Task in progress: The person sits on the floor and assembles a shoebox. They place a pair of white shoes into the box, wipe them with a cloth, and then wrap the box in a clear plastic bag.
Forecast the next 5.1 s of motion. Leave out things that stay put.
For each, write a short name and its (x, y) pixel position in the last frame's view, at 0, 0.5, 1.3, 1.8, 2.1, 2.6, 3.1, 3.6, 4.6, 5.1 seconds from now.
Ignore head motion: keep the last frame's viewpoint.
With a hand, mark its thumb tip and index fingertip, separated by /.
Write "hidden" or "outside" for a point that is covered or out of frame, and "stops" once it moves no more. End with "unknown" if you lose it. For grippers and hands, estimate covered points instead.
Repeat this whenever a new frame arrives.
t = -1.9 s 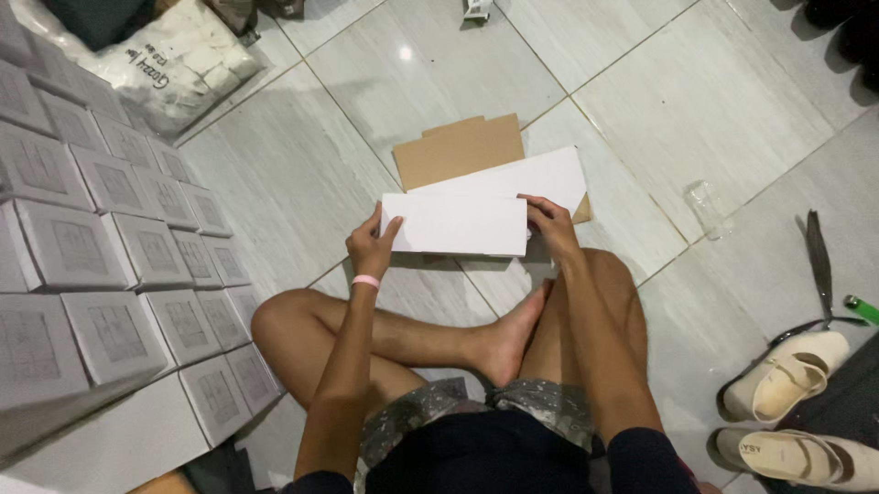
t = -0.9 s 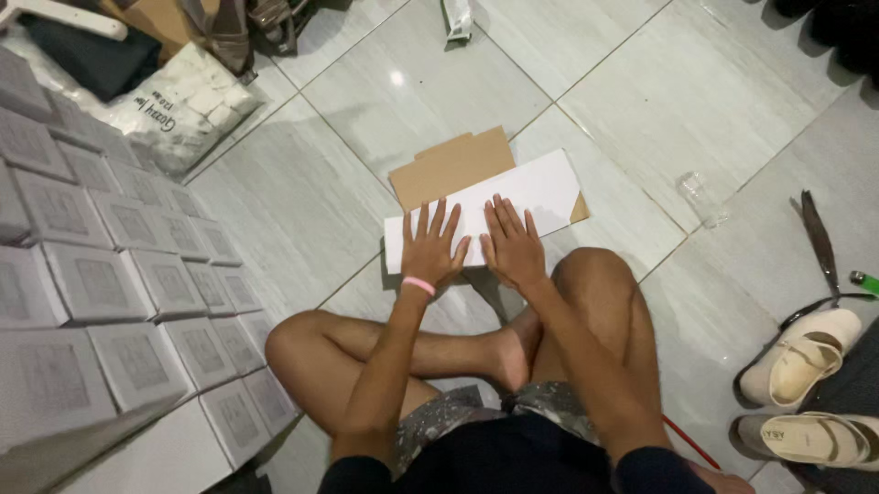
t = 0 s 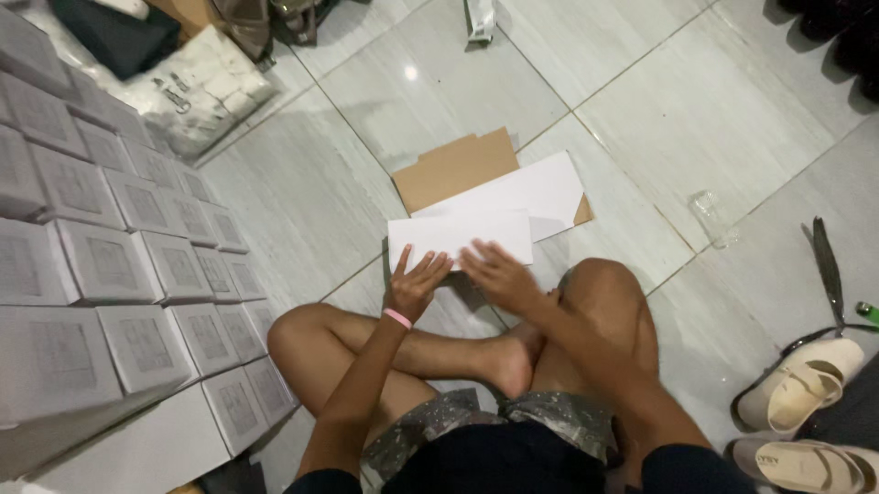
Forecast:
white shoebox: (460, 242) (458, 243) (375, 317) outside outside outside stops
white shoebox with brown interior: (494, 184) (494, 184) (494, 184) (494, 184) (494, 184) (494, 184) (483, 244) (489, 267) (479, 275) (473, 272)
left hand: (427, 275)/(448, 262) (431, 278)/(452, 263) (402, 334)/(358, 348) outside outside (444, 326)/(467, 310) (440, 328)/(425, 305) (428, 292)/(444, 270) (447, 305)/(434, 290) (443, 288)/(429, 279)
right hand: (472, 277)/(460, 259) (478, 234)/(502, 200) (409, 387)/(389, 305) (422, 322)/(433, 265) (453, 336)/(459, 282) (491, 327)/(487, 305) (516, 306)/(512, 280) (494, 290)/(505, 275) (533, 259)/(543, 244) (514, 261)/(526, 227)

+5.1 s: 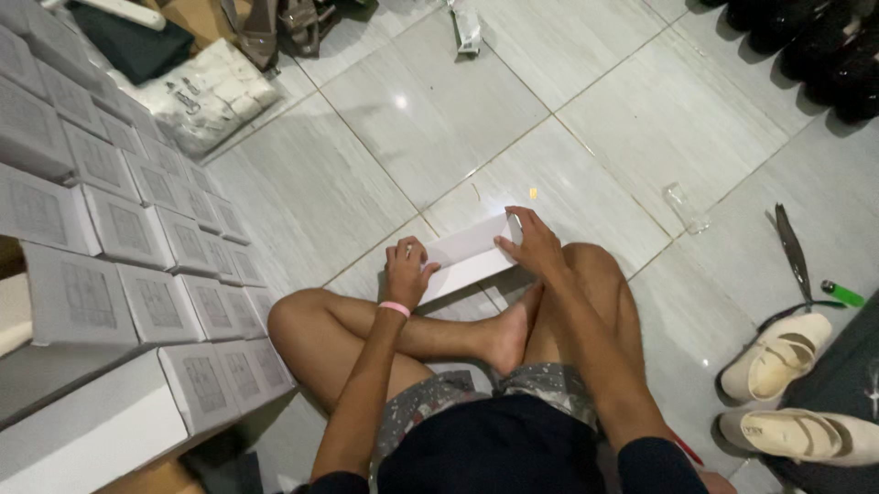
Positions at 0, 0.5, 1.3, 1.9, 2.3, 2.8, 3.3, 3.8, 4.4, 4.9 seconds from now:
white shoebox with brown interior: (464, 258) (454, 258) (482, 256) stops
cream strapped shoe: (776, 358) (776, 358) (774, 367) (693, 325) (697, 322) (433, 420) (516, 387) (529, 425) (508, 425) (431, 438)
cream strapped shoe: (803, 435) (803, 435) (824, 445) (756, 323) (749, 304) (404, 366) (385, 373) stops
black strap: (797, 263) (797, 263) (797, 263) (651, 249) (652, 285) (648, 291) stops
left hand: (436, 267)/(422, 258) (388, 234)/(382, 219) (484, 265)/(510, 277) (370, 287)/(374, 276) (372, 290)/(383, 281) (275, 402)/(286, 370) (311, 446)/(341, 398) (406, 464)/(448, 469) (427, 444)/(446, 419) (333, 455)/(384, 415)
right hand: (502, 240)/(512, 210) (503, 279)/(514, 241) (798, 383)/(818, 421) (725, 331)/(743, 324) (723, 314)/(732, 308) (421, 405)/(417, 382) (492, 363)/(462, 367) (541, 362)/(479, 364) (506, 411)/(468, 350) (523, 285)/(513, 283)

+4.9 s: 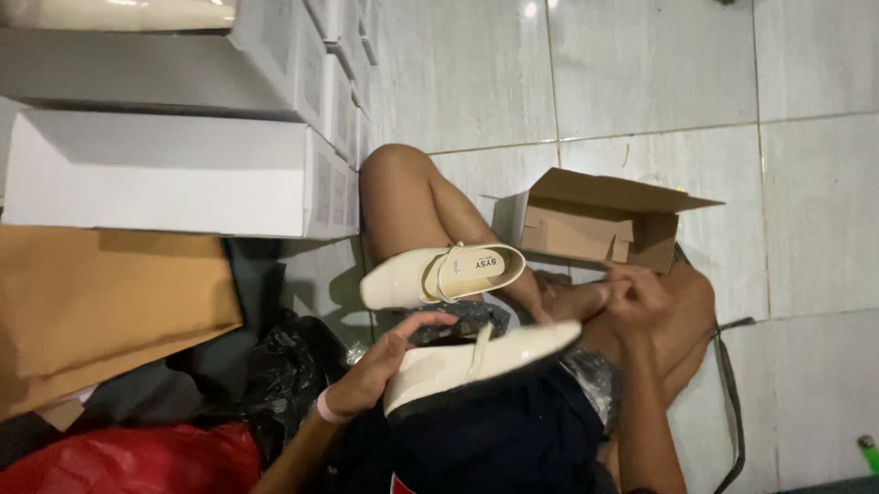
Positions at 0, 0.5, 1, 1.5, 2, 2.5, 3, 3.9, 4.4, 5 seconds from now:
cream strapped shoe: (478, 365) (485, 344) (466, 355) stops
cream strapped shoe: (442, 276) (442, 276) (445, 273) (448, 275) (449, 278) (448, 279) (446, 281) (439, 244) stops
left hand: (398, 331)/(447, 318) (480, 424)/(492, 357) (470, 306)/(478, 274) (467, 313)/(463, 275) (466, 317)/(463, 278) (462, 318)/(462, 280) (462, 315)/(458, 297) (449, 300)/(456, 263) (456, 319)/(455, 292) (456, 317)/(454, 289)
right hand: (621, 275)/(614, 267) (655, 305)/(650, 298) (489, 322)/(484, 283) (503, 311)/(507, 276) (505, 313)/(509, 273) (509, 319)/(502, 282) (507, 301)/(517, 266) (471, 275)/(469, 238) (429, 259)/(451, 222) (433, 278)/(441, 245)

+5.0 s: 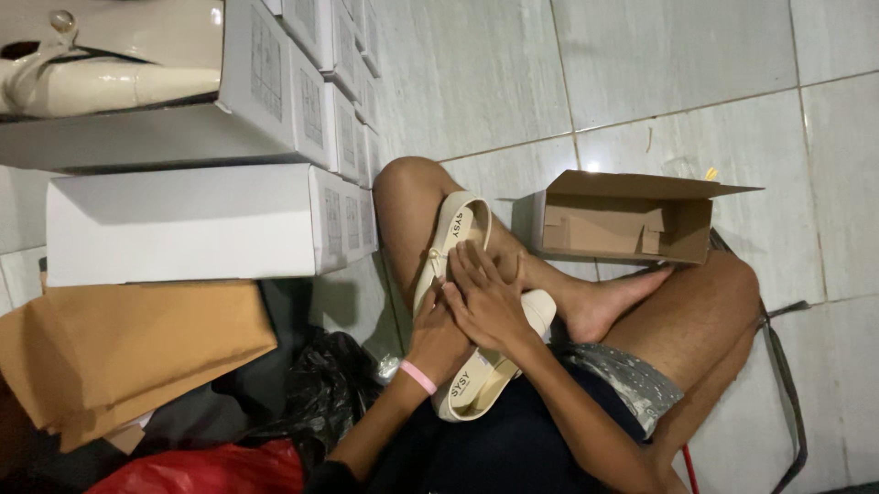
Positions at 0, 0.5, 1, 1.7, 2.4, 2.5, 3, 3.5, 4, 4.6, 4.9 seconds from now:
cream strapped shoe: (449, 257) (450, 256) (448, 258) (446, 257) (449, 264) (451, 264) (476, 290) (547, 384) (439, 241) (436, 250) (440, 254)
left hand: (477, 326)/(472, 297) (477, 331)/(477, 297) (476, 330)/(476, 296) (475, 330)/(466, 299) (467, 334)/(467, 295) (467, 336)/(467, 299) (451, 347)/(473, 327) (525, 470)/(531, 446) (427, 272)/(429, 271) (431, 281)/(433, 276) (432, 280)/(434, 275)
right hand: (450, 289)/(456, 252) (448, 295)/(461, 248) (444, 308)/(464, 260) (435, 272)/(469, 221) (522, 258)/(517, 237) (519, 264)/(517, 240) (537, 324)/(518, 307) (618, 468)/(623, 420) (487, 318)/(471, 267) (484, 312)/(472, 272) (509, 315)/(489, 278)

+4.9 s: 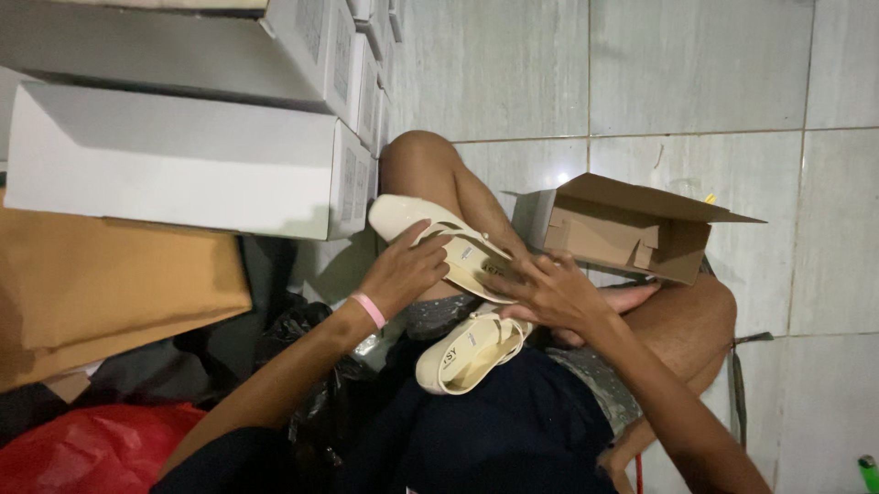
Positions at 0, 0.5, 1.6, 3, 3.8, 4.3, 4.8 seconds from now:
cream strapped shoe: (444, 246) (444, 245) (439, 245) (445, 285) (453, 282) (453, 277) (451, 275)
left hand: (432, 271)/(435, 267) (435, 271)/(437, 270) (434, 273)/(435, 270) (466, 320)/(462, 317) (451, 323)/(458, 298) (454, 328)/(453, 317) (456, 336)/(453, 324)
right hand: (502, 318)/(487, 278) (485, 302)/(472, 267) (491, 309)/(475, 266) (512, 299)/(512, 279) (455, 294)/(477, 259) (458, 301)/(474, 270) (459, 311)/(463, 287)

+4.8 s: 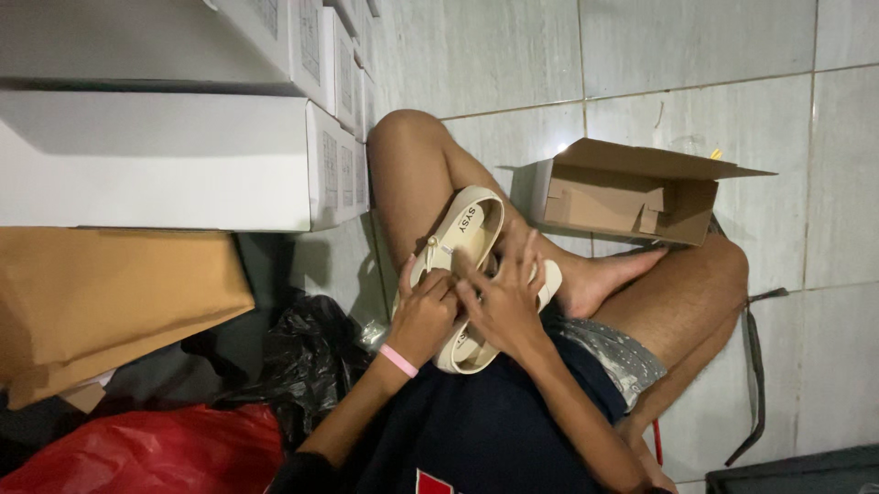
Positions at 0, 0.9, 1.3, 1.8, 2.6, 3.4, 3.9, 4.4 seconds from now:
left hand: (462, 309)/(457, 297) (467, 305)/(463, 295) (484, 286)/(457, 247) (476, 301)/(468, 290) (445, 312)/(446, 297) (428, 306)/(429, 300) stops
right hand: (463, 285)/(465, 259) (480, 295)/(478, 250) (540, 282)/(546, 275) (531, 292)/(538, 281) (464, 296)/(448, 258) (453, 320)/(457, 282) (442, 316)/(443, 266) (449, 320)/(453, 276)

